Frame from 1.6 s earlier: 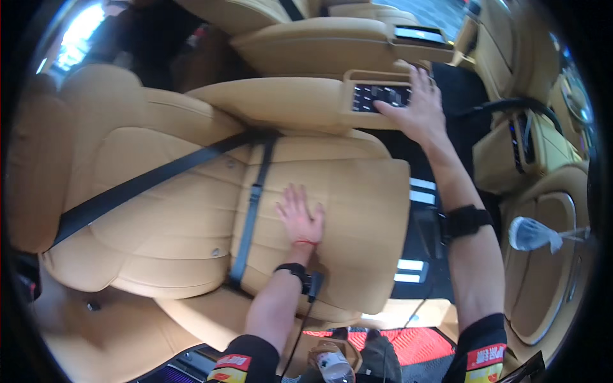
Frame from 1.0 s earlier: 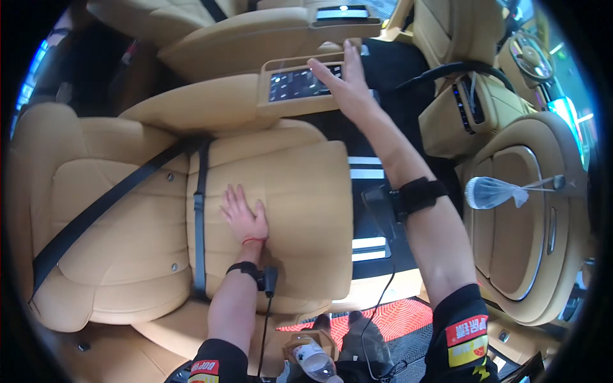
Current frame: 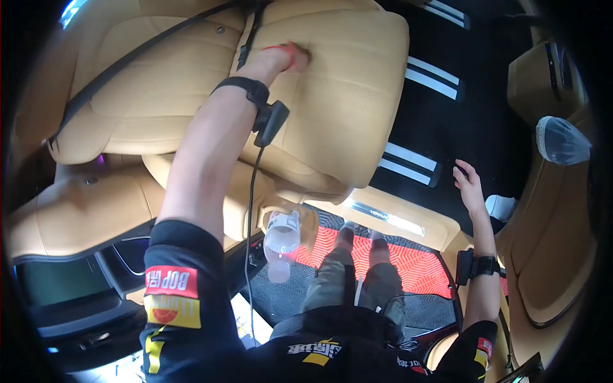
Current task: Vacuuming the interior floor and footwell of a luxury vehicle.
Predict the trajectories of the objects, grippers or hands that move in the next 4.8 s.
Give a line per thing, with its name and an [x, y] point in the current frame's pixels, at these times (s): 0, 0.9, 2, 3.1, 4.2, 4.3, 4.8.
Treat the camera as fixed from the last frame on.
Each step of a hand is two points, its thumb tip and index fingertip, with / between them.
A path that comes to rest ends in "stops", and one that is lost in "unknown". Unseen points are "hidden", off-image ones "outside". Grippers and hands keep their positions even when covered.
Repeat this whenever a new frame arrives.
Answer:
black vacuum hose with crevice nozzle: hidden hidden hidden [503, 190] [533, 95] [540, 35] hidden
left hand: [284, 68]/[288, 57] [395, 44]/[377, 21] [376, 60]/[362, 47] [375, 34]/[366, 20] [377, 31]/[367, 18] [376, 36]/[366, 23] [377, 44]/[369, 31]
right hand: [458, 169]/[460, 161] [452, 147]/[454, 140] unknown

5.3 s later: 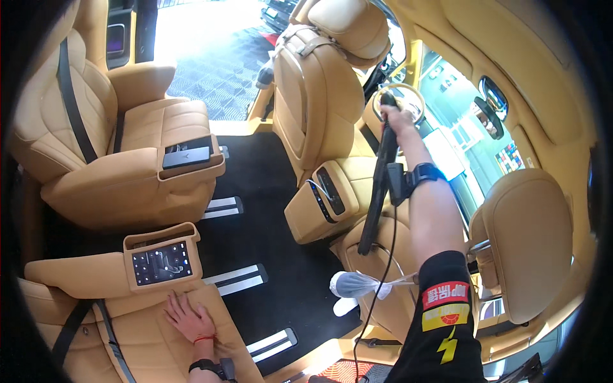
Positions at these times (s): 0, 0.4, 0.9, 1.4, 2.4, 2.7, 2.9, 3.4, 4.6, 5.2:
black vacuum hose with crevice nozzle: [389, 134] [376, 79] [377, 163] [355, 151] [324, 55] [261, 128] [308, 164] [363, 135] [404, 139] [395, 122]
left hand: [201, 304]/[186, 293] [197, 305]/[183, 295] [198, 307]/[184, 296] [198, 310]/[179, 301] [192, 302]/[178, 293] [188, 301]/[175, 291] [192, 297]/[179, 287] [193, 303]/[180, 294] [195, 310]/[181, 299] [196, 318]/[177, 310]
right hand: [389, 104]/[391, 109] [372, 32]/[374, 29] [383, 130]/[386, 137] [358, 132]/[365, 132] [319, 58]/[343, 47] [246, 148]/[271, 115] [294, 200]/[312, 169] [373, 106]/[374, 112] [396, 109]/[407, 109] [388, 97]/[394, 83]

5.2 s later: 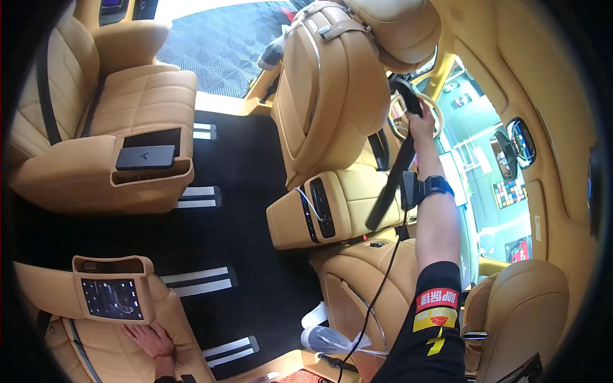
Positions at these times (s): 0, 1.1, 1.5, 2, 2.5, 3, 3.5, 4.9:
black vacuum hose with crevice nozzle: [407, 144] [451, 99] [402, 152] [410, 107] [435, 95] [342, 131] [336, 170] [423, 111]
left hand: [153, 325]/[134, 314] [149, 321]/[135, 306] [152, 322]/[136, 309] [155, 323]/[140, 312] [153, 326]/[137, 312] [155, 319]/[139, 303] [152, 313]/[137, 299] [153, 321]/[139, 312]
right hand: [407, 112]/[417, 98] [460, 61]/[477, 54] [408, 119]/[428, 114] [426, 73]/[427, 74] [449, 59]/[454, 57] [365, 100]/[365, 104] [372, 125]/[369, 131] [422, 83]/[425, 81]

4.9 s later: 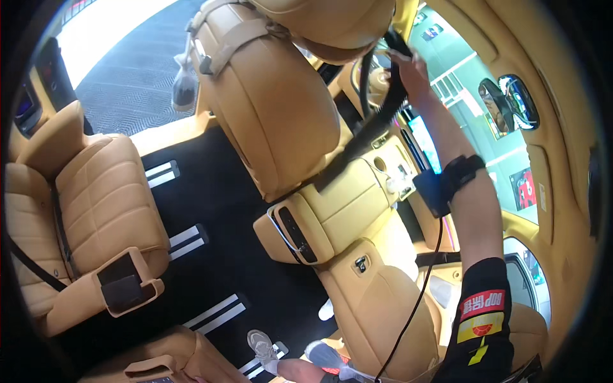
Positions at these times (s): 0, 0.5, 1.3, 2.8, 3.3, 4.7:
black vacuum hose with crevice nozzle: [395, 96] [435, 74] [388, 123] [406, 122] [351, 133] [358, 150]
left hand: [194, 366]/[181, 362] [194, 371]/[181, 367] [197, 366]/[184, 363] [197, 379]/[179, 372] outside/[175, 377] [262, 279]/[253, 260]
right hand: [387, 58]/[390, 51] [437, 0]/[432, 3] [382, 82]/[387, 82] [409, 73]/[402, 76] [408, 91]/[401, 89] [373, 126]/[371, 129]

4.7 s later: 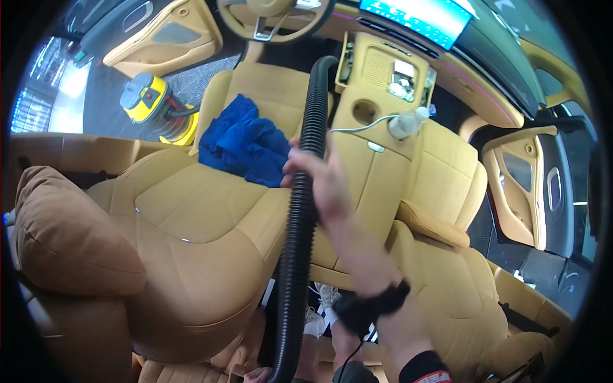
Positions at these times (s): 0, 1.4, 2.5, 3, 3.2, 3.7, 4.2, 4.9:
black vacuum hose with crevice nozzle: [303, 196] [163, 180] [128, 307] [188, 323] [260, 315] [365, 347] [349, 380] outside
left hand: outside/[280, 375] [332, 373]/[328, 362] [299, 344]/[298, 337] [314, 347]/[317, 335] [297, 340]/[295, 331] [294, 378]/[282, 373] outside [335, 373]/[326, 374]
right hand: [288, 156]/[297, 142] [184, 195]/[146, 141] outside outside outside outside outside/[346, 382] outside/[315, 375]

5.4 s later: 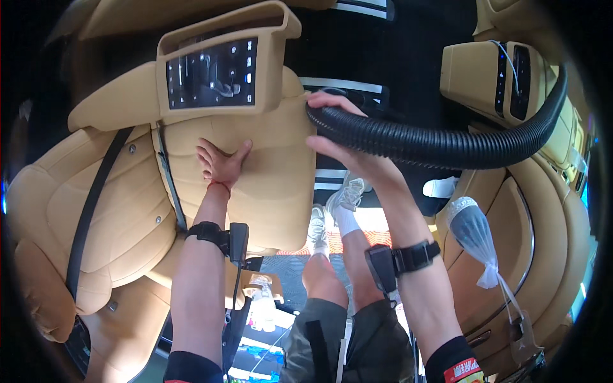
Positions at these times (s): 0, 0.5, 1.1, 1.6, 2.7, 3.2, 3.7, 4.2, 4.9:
black vacuum hose with crevice nozzle: [421, 146] [442, 187] [405, 165] [382, 166] [432, 207] [462, 200] [479, 214] [477, 188] [468, 154]
left hand: [251, 143]/[198, 141] [244, 156]/[206, 147] unknown
right hand: [307, 143]/[312, 105] [351, 195]/[375, 163] [339, 185]/[341, 168] [331, 189]/[337, 178] [364, 206]/[376, 196] [426, 205]/[437, 201] [428, 206]/[438, 200] [443, 179]/[456, 175] [439, 152]/[449, 146]

